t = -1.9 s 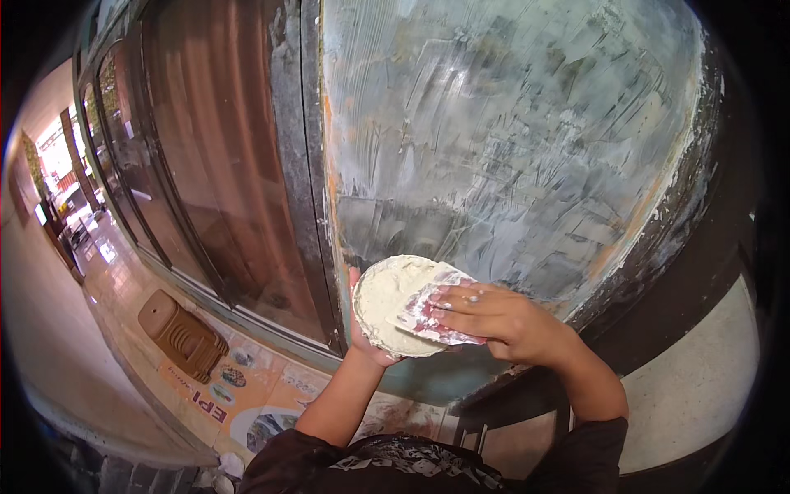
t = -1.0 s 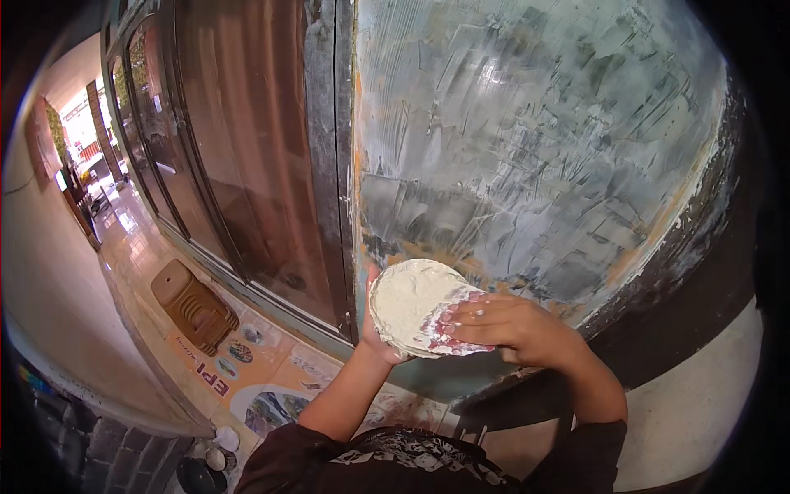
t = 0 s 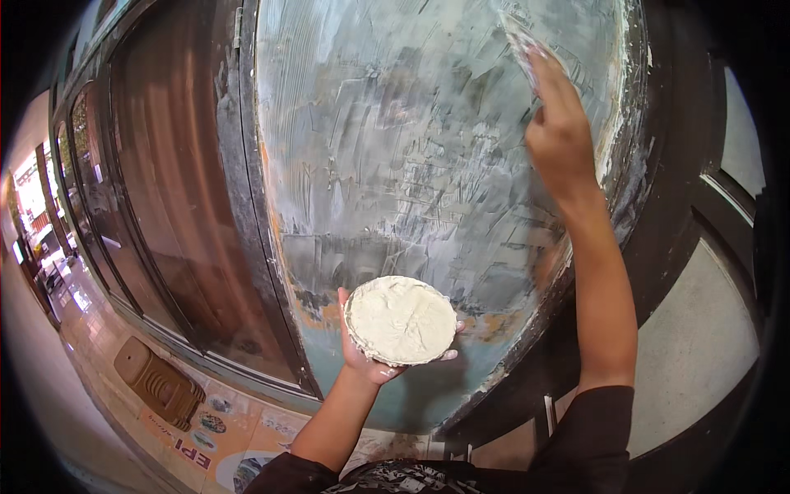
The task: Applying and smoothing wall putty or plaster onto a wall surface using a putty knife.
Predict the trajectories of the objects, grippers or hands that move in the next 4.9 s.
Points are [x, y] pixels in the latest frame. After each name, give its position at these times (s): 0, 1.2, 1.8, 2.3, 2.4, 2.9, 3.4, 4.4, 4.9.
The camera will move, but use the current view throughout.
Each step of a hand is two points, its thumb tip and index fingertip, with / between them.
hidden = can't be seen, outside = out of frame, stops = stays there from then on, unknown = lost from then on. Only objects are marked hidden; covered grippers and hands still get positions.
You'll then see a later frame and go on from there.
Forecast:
round tub of white putty: [400, 321] [400, 319] [392, 324] [387, 328] [386, 329] [378, 332] [382, 334] stops
red plastic putty knife: [528, 52] [542, 40] [527, 54] [548, 67] [514, 122] [493, 135] [490, 110] [576, 71] [553, 99]
right hand: [542, 96]/[534, 52] [544, 57]/[533, 26] [520, 79]/[511, 47] [537, 92]/[533, 62] [503, 149]/[501, 117] [482, 166]/[476, 132] [477, 137]/[470, 104] [578, 103]/[569, 64] [561, 142]/[549, 93]

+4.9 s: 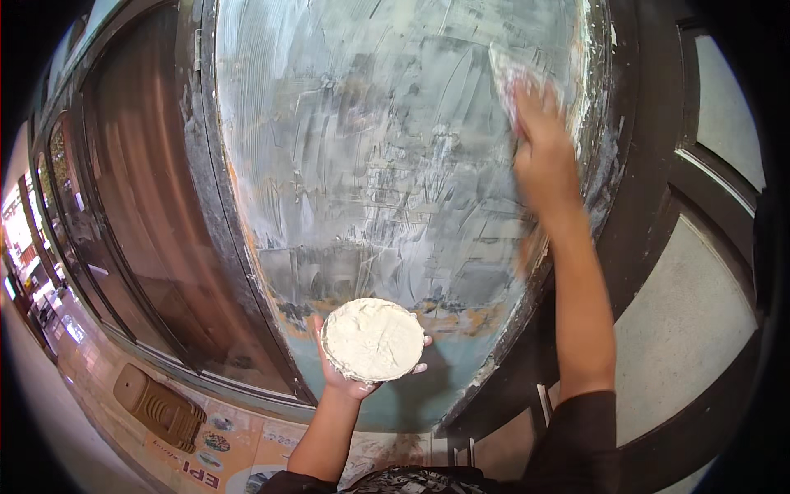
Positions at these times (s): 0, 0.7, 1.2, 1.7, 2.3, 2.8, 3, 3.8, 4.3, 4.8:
round tub of white putty: [373, 340] [357, 346] [340, 347] [303, 349] [275, 362] [280, 364] [283, 365] [313, 365] [345, 368] [345, 363]
red plastic putty knife: [522, 89] [495, 151] [386, 289] [322, 360] [281, 377] [287, 385] [285, 387] [338, 379] [364, 392] [343, 381]
left hand: [315, 315]/[388, 299] [299, 323]/[371, 303] [280, 323]/[347, 301] [249, 328]/[300, 308] [226, 337]/[273, 321] [231, 340]/[274, 324] [233, 342]/[278, 325] [257, 346]/[286, 334] [271, 334]/[275, 335] [341, 408]/[348, 388]
right hand: [533, 132]/[517, 83] [493, 202]/[479, 158] [435, 306]/[396, 275] [363, 377]/[320, 368] [326, 389]/[279, 380] [317, 404]/[287, 387] [313, 411]/[284, 390] [348, 336]/[315, 333] [364, 351]/[333, 339] [358, 353]/[333, 341]

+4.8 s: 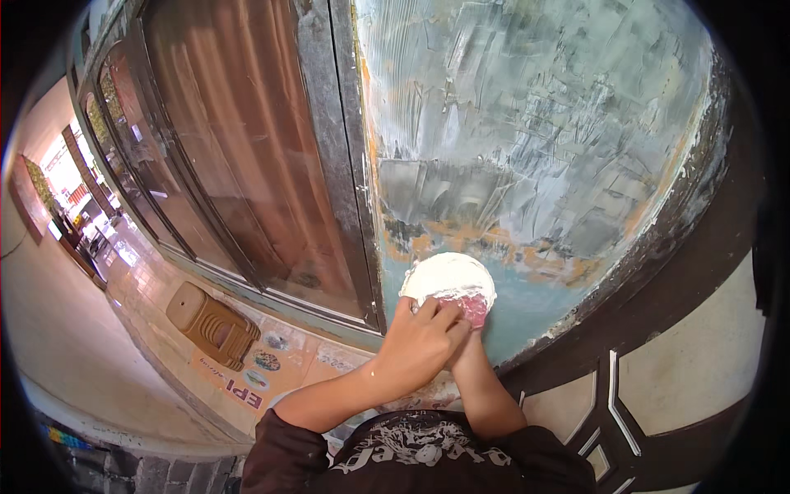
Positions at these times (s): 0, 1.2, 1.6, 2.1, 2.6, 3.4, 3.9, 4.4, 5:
round tub of white putty: [448, 291] [438, 297] [449, 295] [456, 297] [454, 302] [457, 304] [457, 306] [457, 309] [466, 308]
red plastic putty knife: [459, 311] [441, 270] [458, 278] [445, 297] [442, 307] [441, 310] [443, 310] [446, 314] [474, 257]
left hand: [451, 340]/[463, 319] [424, 261]/[434, 254] [428, 297]/[454, 281] [424, 326]/[450, 312] [422, 338]/[446, 326] [418, 339]/[442, 329] [422, 337]/[451, 326] [429, 341]/[454, 329] [446, 261]/[459, 243]
right hand: [464, 283]/[437, 267] [466, 278]/[436, 259] [476, 277]/[450, 258] [477, 278]/[446, 262] [470, 282]/[440, 266] [473, 282]/[443, 267] [476, 284]/[445, 268] [476, 289]/[445, 274] [490, 283]/[457, 265]

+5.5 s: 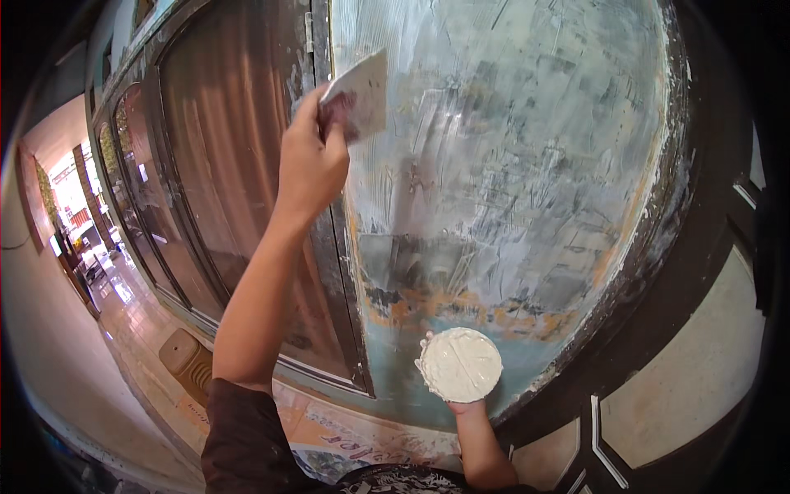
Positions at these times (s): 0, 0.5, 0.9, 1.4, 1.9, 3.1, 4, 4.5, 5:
round tub of white putty: [460, 364] [483, 363] [479, 367] [477, 376] [492, 376] [542, 268] [554, 250] [547, 271] [553, 299]
red plastic putty knife: [355, 99] [386, 94] [394, 123] [395, 149] [391, 131] [397, 156] [390, 125] [383, 150] [382, 190]
left hand: [344, 116]/[344, 90] [389, 131]/[406, 105] [403, 162]/[415, 136] [403, 189]/[416, 161] [396, 171]/[415, 141] [404, 191]/[422, 164] [399, 161]/[417, 130] [393, 188]/[411, 157] [387, 221]/[403, 196]
right hand: [482, 345]/[449, 331] [500, 346]/[470, 331] [499, 350]/[467, 335] [502, 361]/[469, 344] [514, 359]/[482, 344] [574, 260]/[543, 232] [583, 245]/[554, 218] [578, 259]/[543, 231] [584, 283]/[549, 253]

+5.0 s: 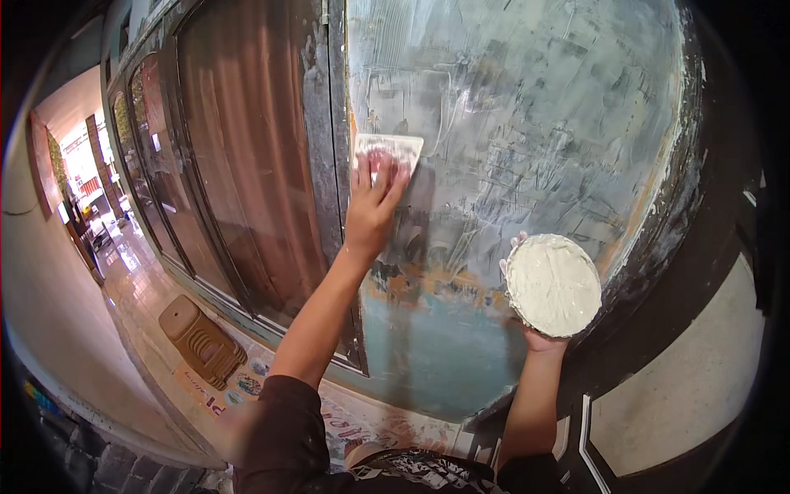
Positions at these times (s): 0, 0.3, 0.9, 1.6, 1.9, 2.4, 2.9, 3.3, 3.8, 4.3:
round tub of white putty: [553, 285] [549, 288] [541, 295] [536, 297] [532, 299] [530, 309] [542, 315] [550, 319] stops
red plastic putty knife: [386, 159] [390, 143] [378, 133] [380, 152] [380, 171] [377, 183] [384, 196] [398, 139] [397, 128] [406, 164]
left hand: [390, 191]/[407, 167] [395, 180]/[415, 155] [382, 168]/[403, 140] [383, 188]/[400, 163] [379, 199]/[398, 175] [381, 209]/[398, 186] [387, 223]/[403, 198] [404, 178]/[421, 150] [401, 170]/[422, 137] [405, 198]/[427, 169]
right hand: [585, 271]/[552, 237] [582, 275]/[545, 241] [572, 278]/[536, 247] [566, 282]/[529, 253] [561, 281]/[525, 253] [560, 292]/[525, 263] unknown

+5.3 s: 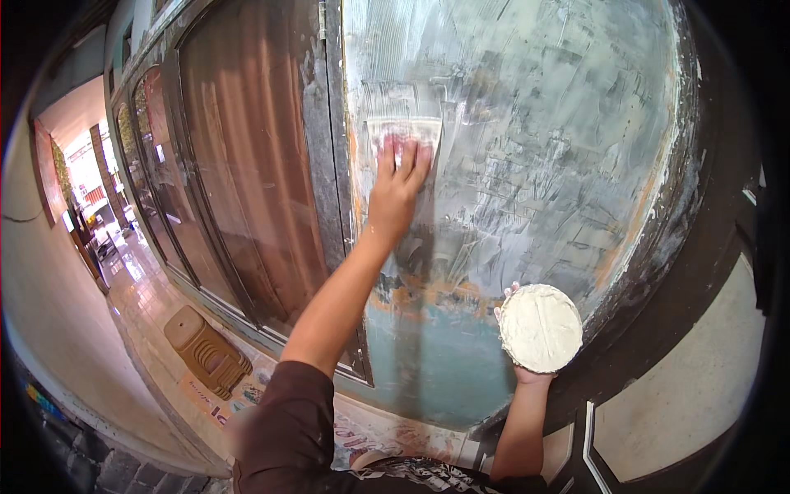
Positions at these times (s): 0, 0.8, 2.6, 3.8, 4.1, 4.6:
red plastic putty knife: [402, 144] [397, 161] [384, 191] [384, 216] [392, 230] [389, 195]
left hand: [407, 181]/[427, 152] [401, 197]/[418, 169] [389, 224]/[401, 199] [384, 249]/[402, 224] [396, 258]/[412, 235] [392, 224]/[410, 200]
right hand: [569, 313]/[538, 286] [565, 315]/[533, 289] [559, 315]/[526, 290] [556, 318]/[526, 295] [560, 325]/[528, 301] [558, 324]/[527, 301]

